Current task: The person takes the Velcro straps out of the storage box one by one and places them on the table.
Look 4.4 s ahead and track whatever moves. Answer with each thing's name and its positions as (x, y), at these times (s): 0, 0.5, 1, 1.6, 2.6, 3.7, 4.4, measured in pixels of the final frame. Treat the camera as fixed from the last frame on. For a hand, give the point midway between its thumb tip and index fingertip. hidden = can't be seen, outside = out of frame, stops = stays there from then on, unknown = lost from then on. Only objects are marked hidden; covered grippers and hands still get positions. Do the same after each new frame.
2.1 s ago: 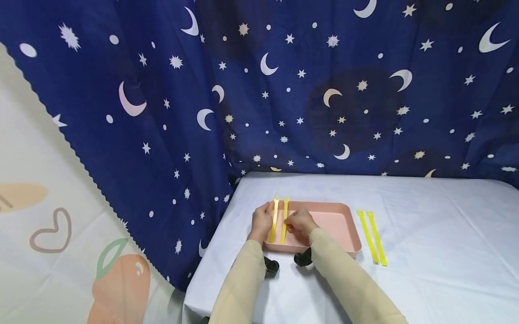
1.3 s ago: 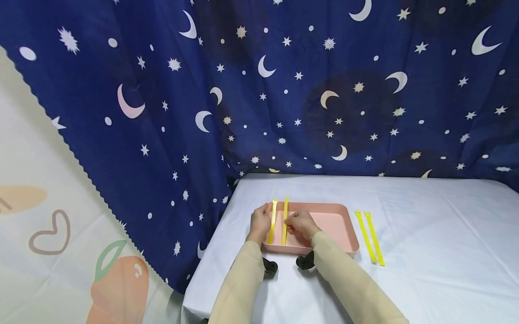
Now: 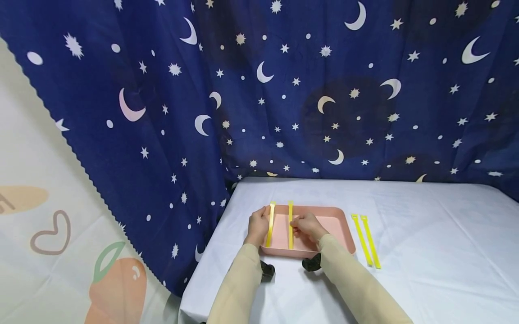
yellow Velcro strap: (290, 225) (296, 225) (305, 225) (319, 226) (333, 225) (369, 229) (379, 241)
right hand: (299, 226) (305, 226) (314, 224) (327, 223) (341, 223) (379, 227) (388, 236)

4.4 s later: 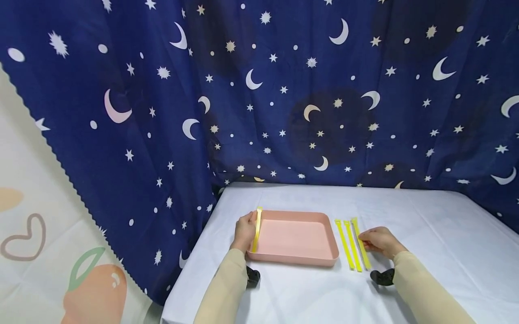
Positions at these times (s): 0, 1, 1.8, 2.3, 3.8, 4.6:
right hand: (369, 238) (372, 243) (372, 246) (372, 245) (333, 220) (318, 222)

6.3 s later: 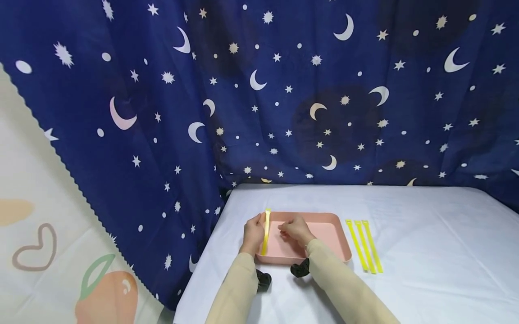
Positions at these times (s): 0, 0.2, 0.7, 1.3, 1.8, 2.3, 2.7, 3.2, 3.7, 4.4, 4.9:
yellow Velcro strap: (266, 232) (266, 232) (266, 232) (266, 233) (265, 233) (268, 233) (271, 232) (276, 232) (287, 231) (304, 231) (309, 232)
right hand: (288, 230) (286, 229) (281, 230) (277, 232) (277, 232) (278, 230) (281, 226) (286, 224) (296, 224) (312, 223) (319, 223)

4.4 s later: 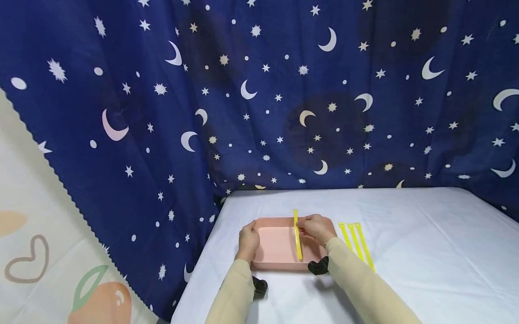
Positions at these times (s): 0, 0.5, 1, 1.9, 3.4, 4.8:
yellow Velcro strap: (297, 235) (302, 235) (312, 236) (327, 230) (367, 236) (373, 247)
right hand: (305, 226) (312, 226) (319, 227) (336, 221) (377, 226) (382, 241)

